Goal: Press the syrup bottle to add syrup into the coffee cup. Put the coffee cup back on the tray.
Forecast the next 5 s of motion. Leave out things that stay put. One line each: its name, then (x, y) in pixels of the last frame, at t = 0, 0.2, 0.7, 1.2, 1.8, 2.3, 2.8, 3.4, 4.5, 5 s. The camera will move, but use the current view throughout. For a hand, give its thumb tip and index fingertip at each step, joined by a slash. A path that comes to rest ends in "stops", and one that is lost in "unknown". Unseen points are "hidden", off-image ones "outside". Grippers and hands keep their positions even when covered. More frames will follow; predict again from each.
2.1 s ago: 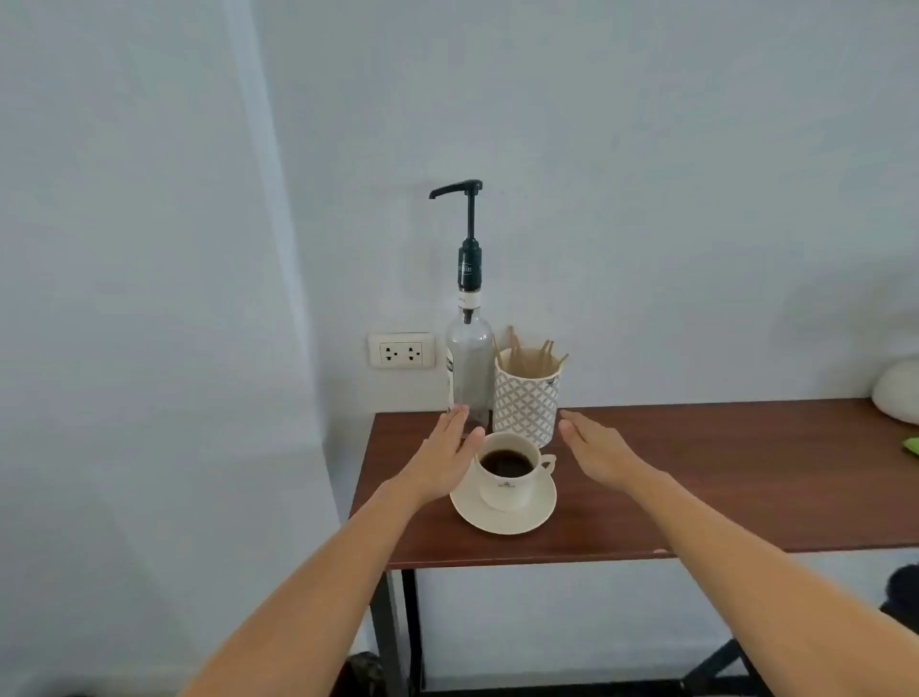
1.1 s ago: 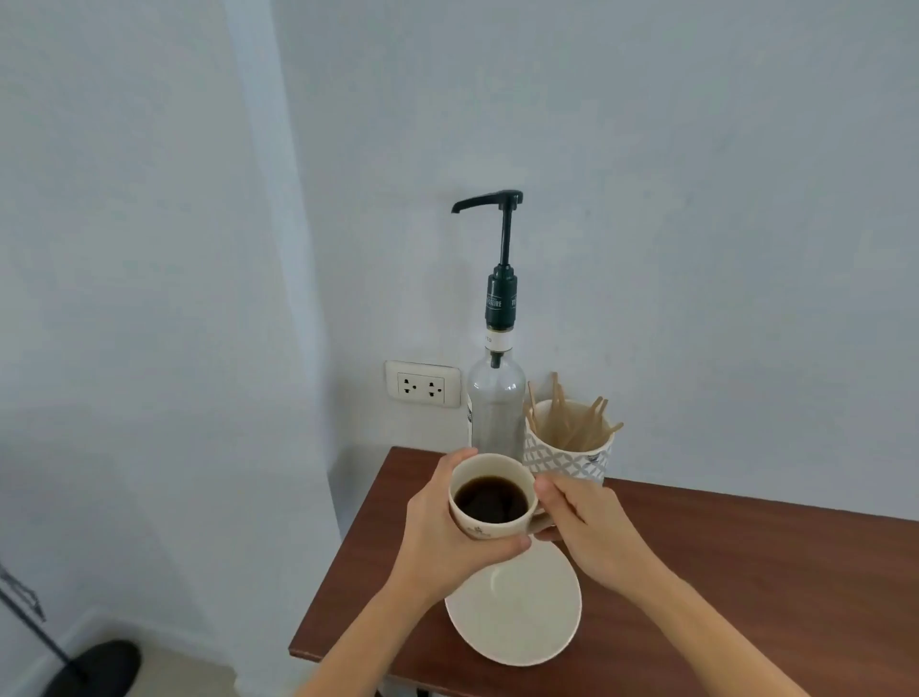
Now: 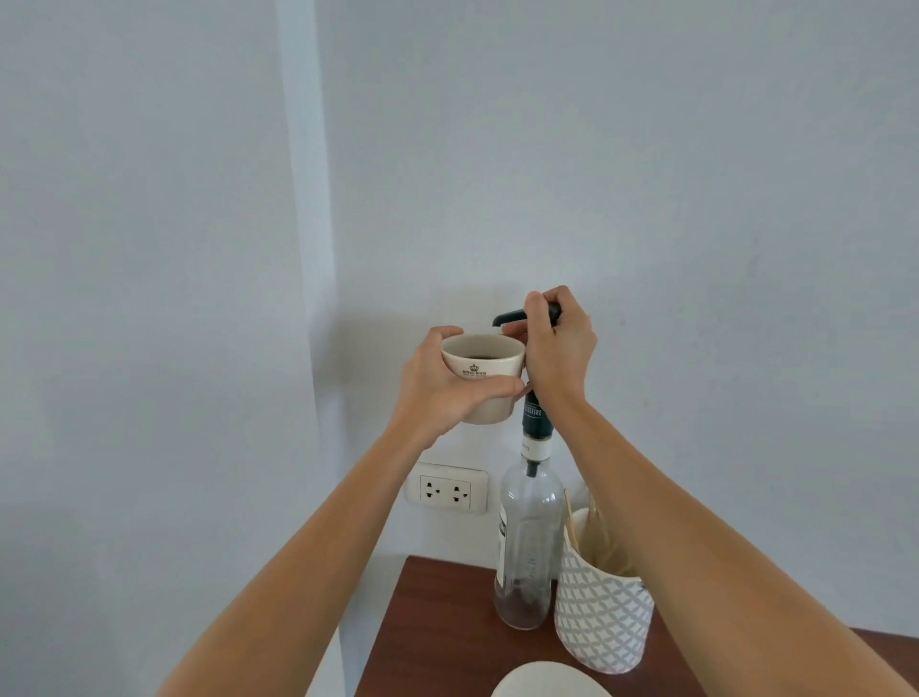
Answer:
white coffee cup: (484, 372) (487, 372) (487, 374) (488, 370) (486, 370) (488, 375) (489, 382) (493, 406) outside outside
left hand: (520, 385)/(465, 332) (520, 385)/(468, 332) (524, 386)/(469, 332) (523, 381)/(469, 329) (526, 381)/(471, 330) (523, 385)/(468, 336) (523, 391)/(467, 343) (533, 422)/(476, 359) outside/(551, 660) outside/(559, 662)
right hand: (536, 300)/(528, 318) (539, 307)/(528, 321) (542, 314)/(530, 329) (544, 301)/(532, 318) (543, 310)/(531, 324) (547, 314)/(535, 331) (545, 318)/(530, 337) (563, 374)/(554, 400) outside (654, 507)/(673, 546)

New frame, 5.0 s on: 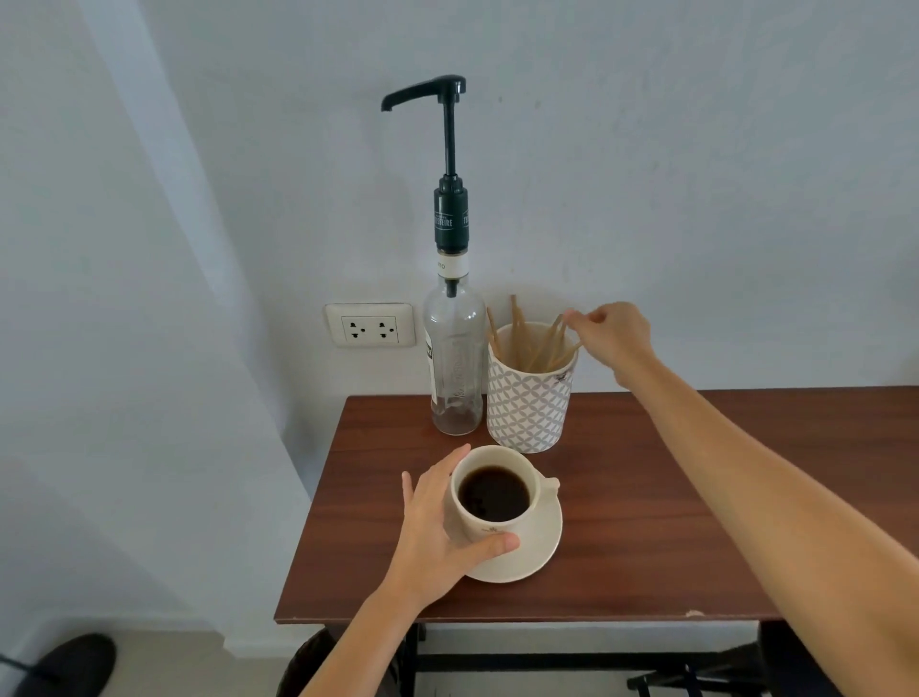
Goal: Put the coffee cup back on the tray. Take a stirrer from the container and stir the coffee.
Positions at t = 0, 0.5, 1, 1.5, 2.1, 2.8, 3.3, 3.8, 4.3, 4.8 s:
wooden stirrer: (549, 342) (554, 330) (527, 459) (522, 463) (489, 460) (515, 464) (495, 464) (500, 448) (528, 449) (529, 461)
right hand: (570, 310)/(585, 341) (568, 277)/(579, 294) (523, 423)/(535, 443) (513, 425)/(524, 453) (493, 435)/(487, 459) (510, 426)/(517, 460) (499, 435)/(495, 463) (502, 423)/(498, 446) (528, 415)/(532, 443) (534, 427)/(532, 457)

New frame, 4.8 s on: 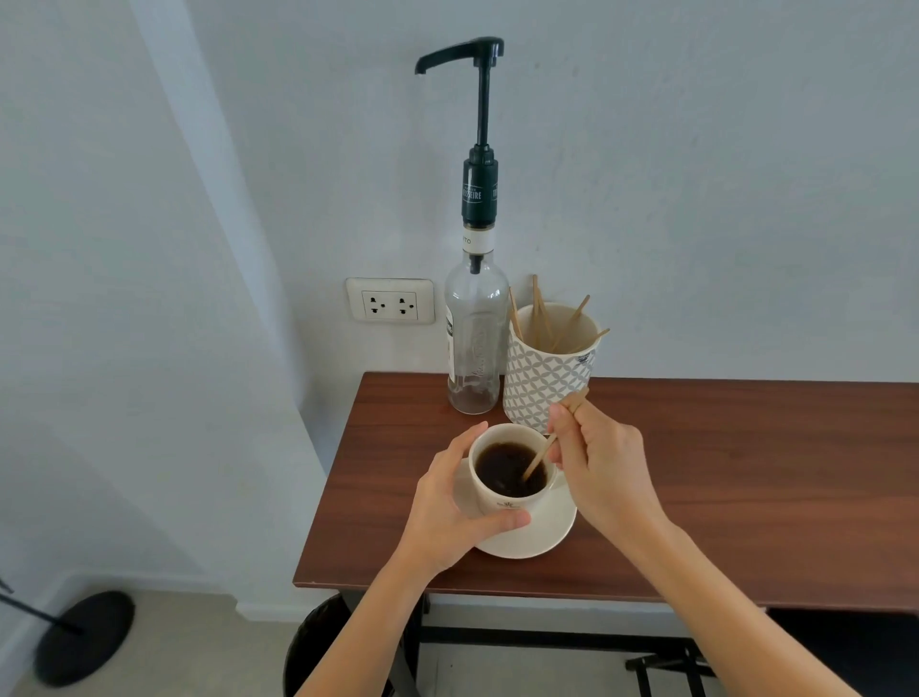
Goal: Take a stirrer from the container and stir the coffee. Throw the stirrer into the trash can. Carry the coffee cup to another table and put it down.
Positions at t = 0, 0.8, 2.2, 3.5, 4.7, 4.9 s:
white coffee cup: (511, 469) (511, 469) (511, 469) (511, 469) (510, 533) (507, 541)
white saucer: (518, 509) (518, 509) (518, 509) (518, 509) (509, 573) (500, 575)
wooden stirrer: (551, 440) (593, 422) hidden hidden hidden hidden
left hand: (532, 513)/(490, 426) (534, 516)/(490, 425) (226, 454)/(214, 416) (529, 526)/(504, 438) (521, 599)/(492, 504) (510, 622)/(477, 516)
right hand: (558, 407)/(554, 437) (623, 395)/(594, 413) (269, 604)/(284, 592) (580, 462)/(568, 451) (528, 610)/(577, 552) (534, 622)/(575, 558)

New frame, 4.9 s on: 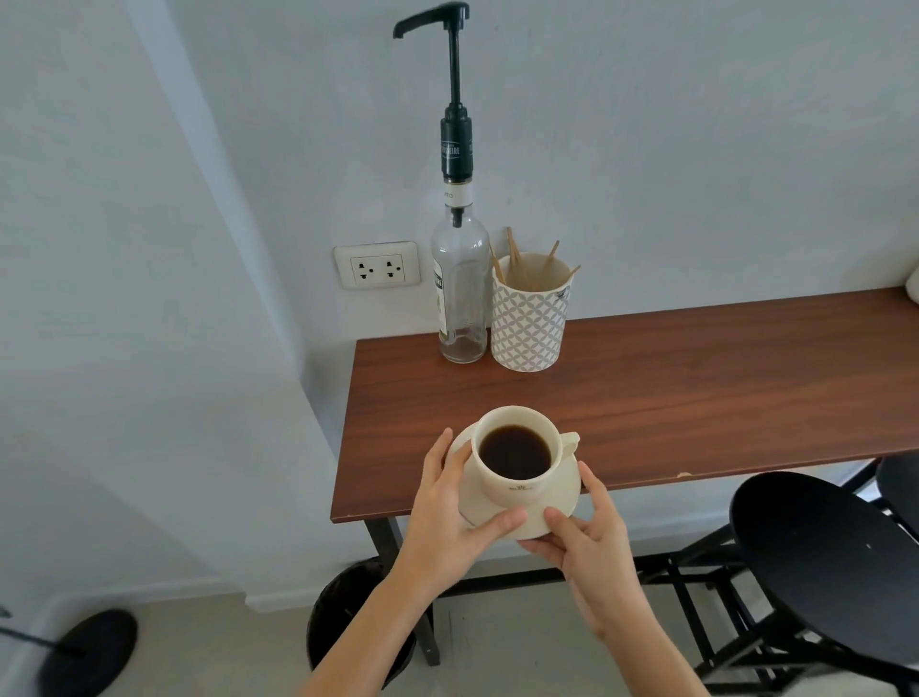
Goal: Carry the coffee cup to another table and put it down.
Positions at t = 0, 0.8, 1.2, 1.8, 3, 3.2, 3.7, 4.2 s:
white coffee cup: (515, 454) (361, 572) outside hidden hidden hidden hidden hidden
white saucer: (514, 481) (369, 603) outside hidden hidden hidden hidden hidden
left hand: (529, 509)/(489, 433) (326, 657)/(279, 591) outside unknown
right hand: (547, 512)/(575, 459) (426, 614)/(422, 522) outside unknown

